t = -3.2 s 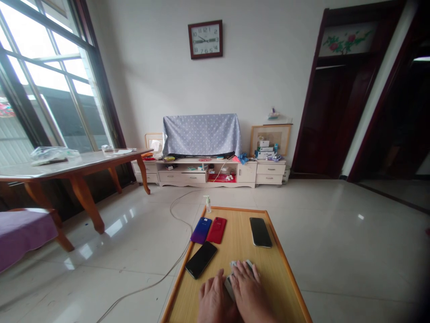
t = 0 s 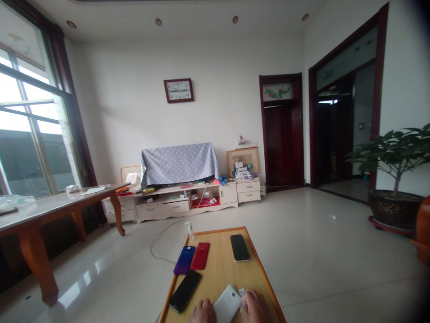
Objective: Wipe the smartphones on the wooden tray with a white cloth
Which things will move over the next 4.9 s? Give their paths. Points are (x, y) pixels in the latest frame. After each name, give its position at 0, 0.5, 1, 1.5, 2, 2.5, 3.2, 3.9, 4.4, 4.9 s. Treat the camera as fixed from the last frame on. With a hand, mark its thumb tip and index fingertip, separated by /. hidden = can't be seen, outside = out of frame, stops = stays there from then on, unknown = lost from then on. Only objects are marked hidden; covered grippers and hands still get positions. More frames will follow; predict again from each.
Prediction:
white smartphone: hidden (226, 309) (222, 319) outside outside outside stops
small white cloth: (243, 297) (242, 300) (239, 305) (232, 303) (234, 305) (226, 311) outside (223, 307) (217, 307) (227, 301)
right hand: (248, 305)/(242, 305) (248, 304)/(243, 306) (243, 301)/(240, 296) (236, 304)/(231, 307) (229, 322)/(228, 305) outside/(221, 313) outside/(212, 321) (222, 319)/(217, 310) (217, 316)/(211, 309) (226, 318)/(221, 303)

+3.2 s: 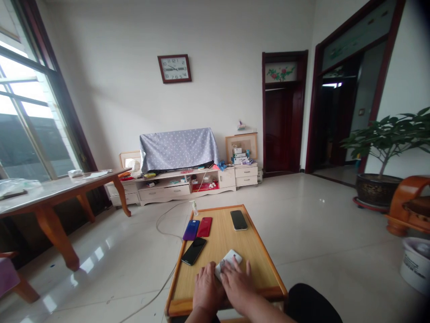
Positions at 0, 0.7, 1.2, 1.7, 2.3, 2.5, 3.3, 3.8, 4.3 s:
small white cloth: (223, 265) (228, 255) (223, 255) (231, 251) (228, 260) (225, 269) (226, 267) (222, 268) (219, 266)
right hand: (224, 272)/(220, 264) (228, 261)/(223, 258) (224, 260)/(218, 257) (231, 261)/(226, 253) (228, 272)/(223, 264) (227, 277)/(223, 270) (226, 276)/(222, 271) (222, 276)/(219, 269) (221, 274)/(217, 267)

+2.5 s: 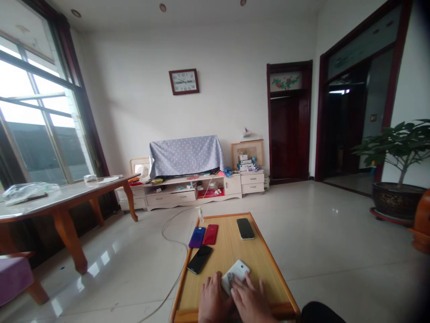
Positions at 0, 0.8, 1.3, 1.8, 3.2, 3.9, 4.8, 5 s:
small white cloth: (232, 279) (233, 277) (229, 277) (226, 276) (226, 275) (237, 262) (235, 271) (240, 266)
right hand: (235, 288)/(230, 281) (233, 286)/(229, 281) (230, 286)/(226, 279) (228, 284)/(223, 276) (227, 283)/(223, 276) (235, 272)/(232, 265) (235, 283)/(232, 276) (238, 278)/(235, 271)

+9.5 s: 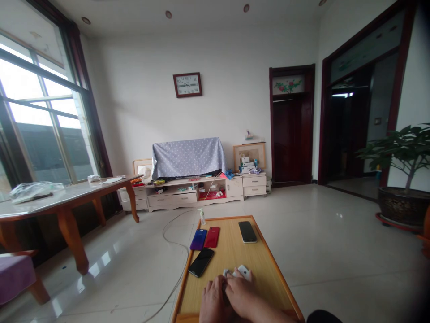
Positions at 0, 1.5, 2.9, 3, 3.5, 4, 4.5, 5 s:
small white cloth: (228, 274) (237, 286) (242, 284) (243, 282) (243, 280) (242, 282) (240, 279) (236, 277)
right hand: (230, 281)/(224, 280) (239, 298)/(232, 291) (242, 297)/(237, 288) (244, 295)/(238, 287) (243, 292)/(238, 286) (242, 296)/(237, 287) (238, 290)/(234, 285) (234, 286)/(230, 281)

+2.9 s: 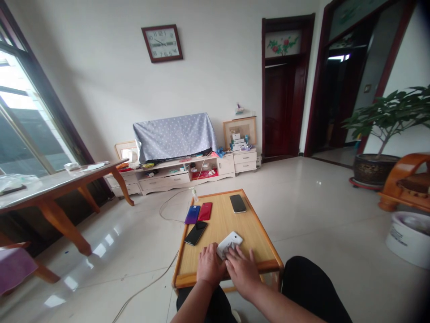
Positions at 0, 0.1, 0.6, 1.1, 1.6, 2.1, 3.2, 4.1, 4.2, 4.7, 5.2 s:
white smartphone: (228, 246) (228, 246) (228, 245) (228, 246) (228, 246) (228, 245) (229, 245) (227, 245) (228, 246) (226, 246) (224, 232)
small white cloth: (230, 248) (231, 246) (231, 244) (230, 246) (228, 244) (225, 243) (222, 244) (227, 248) (228, 249) (231, 238) (228, 226)
left hand: (224, 261)/(219, 250) (224, 261)/(220, 250) (224, 260)/(220, 249) (224, 261)/(220, 249) (223, 260)/(219, 250) (221, 259)/(219, 249) (220, 261)/(217, 246) (222, 261)/(217, 247) (223, 260)/(217, 248) (223, 259)/(219, 248) (220, 244)/(218, 236)
right hand: (230, 258)/(226, 251) (231, 256)/(227, 250) (231, 254)/(226, 249) (230, 257)/(226, 250) (226, 253)/(223, 249) (223, 250)/(220, 246) (219, 253)/(213, 250) (226, 257)/(222, 258) (226, 255)/(222, 256) (230, 247)/(224, 244) (228, 233)/(223, 231)

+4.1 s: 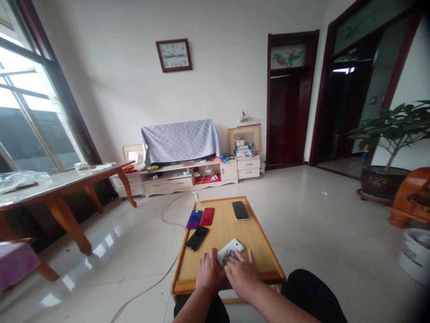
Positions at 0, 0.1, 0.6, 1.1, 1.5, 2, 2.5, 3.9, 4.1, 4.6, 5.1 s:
white smartphone: (229, 253) (229, 254) (227, 253) (226, 239) (226, 236) stops
small white cloth: (229, 256) (229, 257) (233, 245) (230, 233) (231, 231) (231, 228) (229, 230) (229, 230) (229, 231) (226, 235) (230, 235)
left hand: (223, 268)/(218, 254) (225, 268)/(219, 255) (224, 267)/(220, 255) (221, 251)/(219, 243) (225, 244)/(220, 237) stops
right hand: (227, 264)/(223, 266) (227, 263)/(223, 264) (231, 254)/(226, 252) (230, 240)/(225, 238) (229, 239)/(225, 236) (227, 236)/(225, 233) (227, 239)/(224, 237) (227, 240)/(225, 236) (228, 241)/(226, 238) (227, 244)/(225, 241) (229, 245)/(228, 241)

